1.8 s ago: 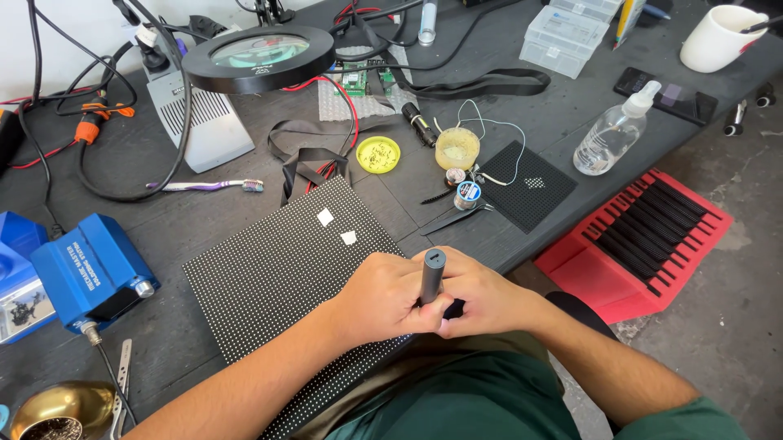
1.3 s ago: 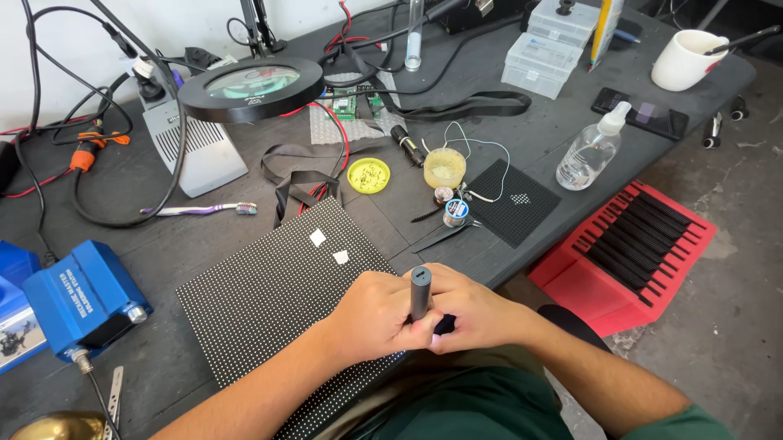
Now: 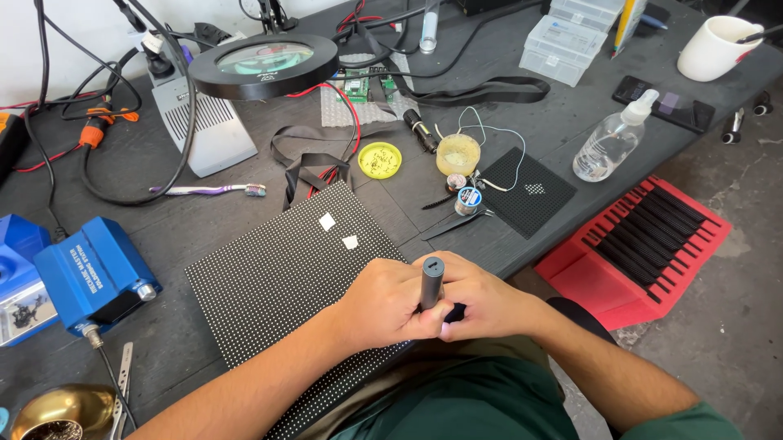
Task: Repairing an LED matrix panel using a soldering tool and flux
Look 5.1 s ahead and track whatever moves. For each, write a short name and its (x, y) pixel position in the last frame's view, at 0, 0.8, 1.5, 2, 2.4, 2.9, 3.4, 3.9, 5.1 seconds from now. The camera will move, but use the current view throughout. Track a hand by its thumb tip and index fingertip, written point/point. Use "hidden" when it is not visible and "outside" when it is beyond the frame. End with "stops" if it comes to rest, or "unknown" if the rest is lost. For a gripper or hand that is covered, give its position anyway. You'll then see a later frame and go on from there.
dark gray pen-style electric screwdriver: (431, 290) (376, 241) (375, 248) (398, 286) (403, 289) (413, 303) (411, 306) (405, 308) (403, 312)
left hand: (448, 300)/(425, 306) (396, 248)/(406, 282) (394, 265)/(382, 291) (415, 307)/(400, 304) (416, 312)/(405, 304) (421, 323)/(402, 319) (420, 324)/(403, 316) (417, 324)/(396, 323) (419, 330)/(399, 325)
right hand: (426, 324)/(444, 315) (414, 313)/(418, 307) (376, 185)/(372, 177) (409, 329)/(400, 300) (412, 328)/(402, 296) (400, 338)/(388, 314) (398, 339)/(395, 322) (394, 342)/(402, 328) (398, 343)/(403, 328)

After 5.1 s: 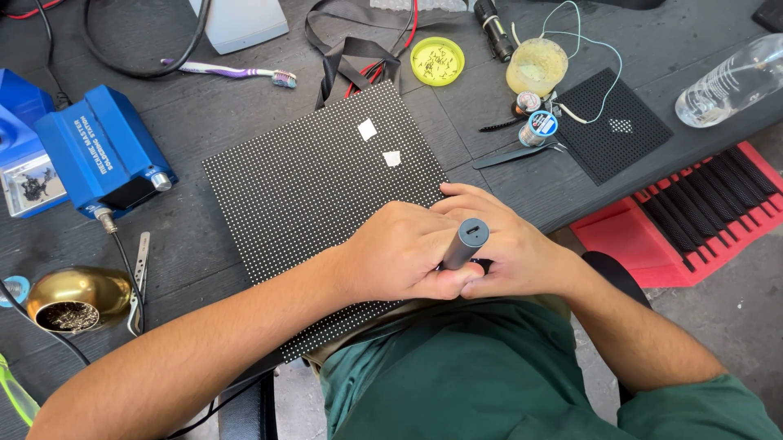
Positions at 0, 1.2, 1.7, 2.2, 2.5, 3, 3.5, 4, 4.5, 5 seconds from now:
dark gray pen-style electric screwdriver: (461, 249) (441, 235) (412, 192) (412, 195) (425, 195) (429, 229) (426, 238) (429, 242) (442, 263) (439, 262)
left hand: (481, 274)/(452, 262) (465, 263)/(444, 258) (438, 217)/(439, 242) (433, 220)/(425, 244) (446, 228)/(433, 241) (452, 252)/(436, 255) (445, 263)/(425, 258) (442, 265)/(424, 256) (450, 286)/(427, 270) (450, 283)/(425, 267)
right hand: (442, 280)/(450, 264) (441, 277)/(449, 265) (444, 243)/(447, 243) (434, 57)/(443, 54) (447, 226)/(435, 207) (443, 277)/(445, 247) (426, 287)/(438, 247) (423, 275)/(429, 238) (423, 290)/(429, 256) (412, 294)/(426, 269)

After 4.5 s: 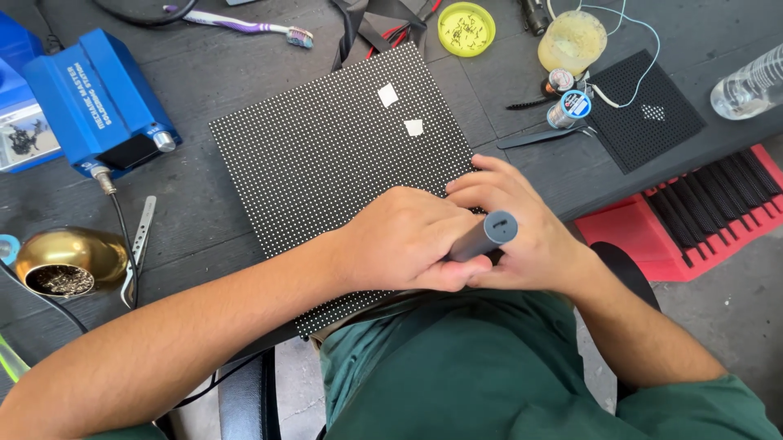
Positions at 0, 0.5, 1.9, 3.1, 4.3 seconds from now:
dark gray pen-style electric screwdriver: (477, 242) (473, 241) (469, 241) (465, 234) (434, 253)
left hand: (487, 267)/(459, 248) (486, 263)/(455, 246) (489, 262)/(449, 249) (481, 258)/(451, 244) (458, 268)/(423, 261)
right hand: (447, 270)/(454, 235) (435, 273)/(451, 247) (440, 274)/(452, 249) (442, 272)/(454, 250) (434, 249)/(445, 245)

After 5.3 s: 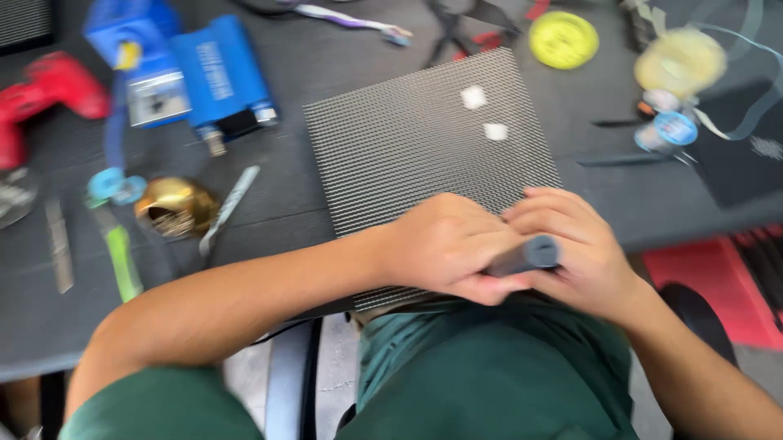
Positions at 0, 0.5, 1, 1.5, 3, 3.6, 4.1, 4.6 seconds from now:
dark gray pen-style electric screwdriver: (516, 259) (518, 248) (510, 251) (504, 256) (507, 243) (494, 197) (503, 202) (500, 220)
left hand: (524, 285)/(523, 253) (505, 284)/(512, 249) (523, 274)/(480, 258) (518, 274)/(469, 258) (519, 266)/(495, 249) (507, 213)/(470, 219) (510, 212)/(487, 218) (516, 234)/(481, 226)
right hand: (501, 282)/(509, 243) (500, 268)/(497, 242) (549, 212)/(549, 219) (569, 23)/(570, 28) (474, 272)/(486, 253) (475, 268)/(477, 256) (472, 266)/(477, 254) (486, 270)/(488, 262)

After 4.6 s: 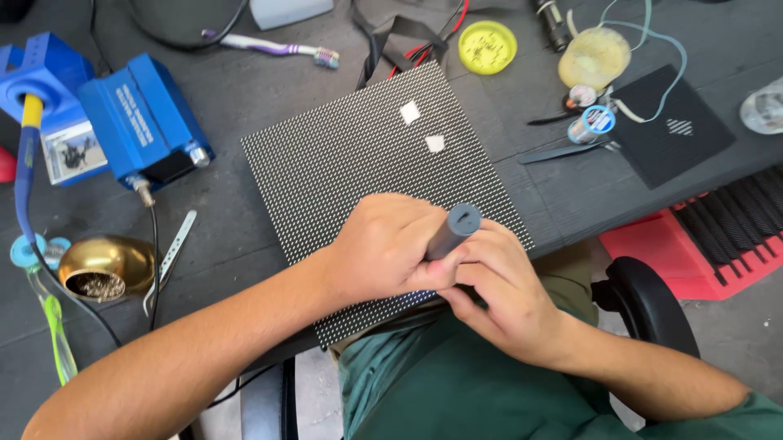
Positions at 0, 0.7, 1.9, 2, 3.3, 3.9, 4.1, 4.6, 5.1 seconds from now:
dark gray pen-style electric screwdriver: (448, 237) (437, 240) (443, 233) (442, 233) (438, 239) (268, 103) (118, 116) outside (32, 262)
yellow lid holding tiny screws: (487, 48) (487, 48) (506, 83) (505, 86) (446, 189) (445, 198) (435, 205) (436, 205) (446, 203)
left hand: (464, 249)/(431, 245) (457, 248)/(416, 254) (460, 241)/(417, 250) (460, 241)/(419, 250) (451, 247)/(428, 249) (320, 135)/(358, 168) (167, 143)/(213, 129) outside/(65, 363) (81, 273)/(133, 274)
right hand: (444, 287)/(445, 277) (473, 31)/(475, 26) (491, 104)/(499, 52) (489, 107)/(499, 53) (420, 268)/(421, 240) (408, 273)/(421, 268) (404, 281)/(414, 280) (421, 278)/(424, 277) (490, 259)/(489, 256)

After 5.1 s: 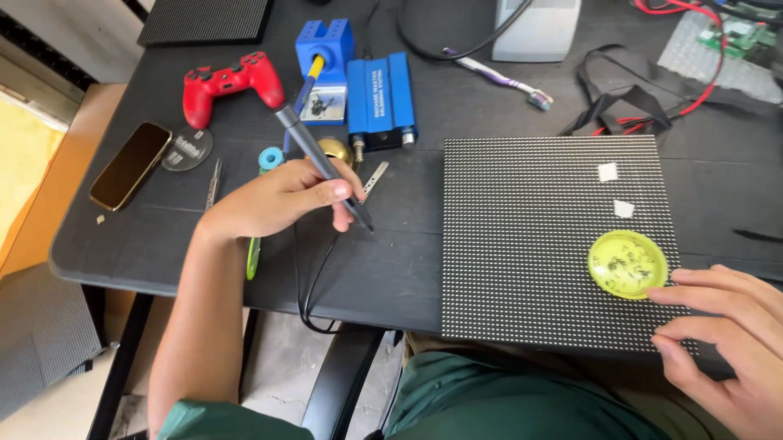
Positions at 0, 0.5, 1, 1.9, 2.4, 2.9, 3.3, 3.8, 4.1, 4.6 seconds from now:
dark gray pen-style electric screwdriver: (323, 166) (262, 92) (461, 135) (641, 141) (629, 187) (619, 157) (613, 152) (618, 159) stops
yellow lid holding tiny screws: (628, 264) (628, 264) (659, 265) (650, 258) (665, 247) (651, 250) (640, 214) (637, 197) (647, 197) (647, 197)
left hand: (348, 186)/(362, 203) (288, 83)/(292, 76) (495, 150)/(505, 124) (651, 188)/(643, 214) (634, 225)/(617, 233) (627, 195)/(606, 208) (620, 190)/(597, 199) (631, 198)/(609, 206) (635, 197)/(619, 202) (625, 196)/(614, 202)
right hand: (661, 333)/(661, 330) (727, 329)/(729, 327) (718, 264)/(727, 267) (629, 305)/(677, 230) (650, 296)/(692, 252) (633, 293)/(664, 301) (626, 298)/(656, 263) (605, 339)/(643, 263) (631, 372)/(667, 263) (697, 357)/(708, 304)

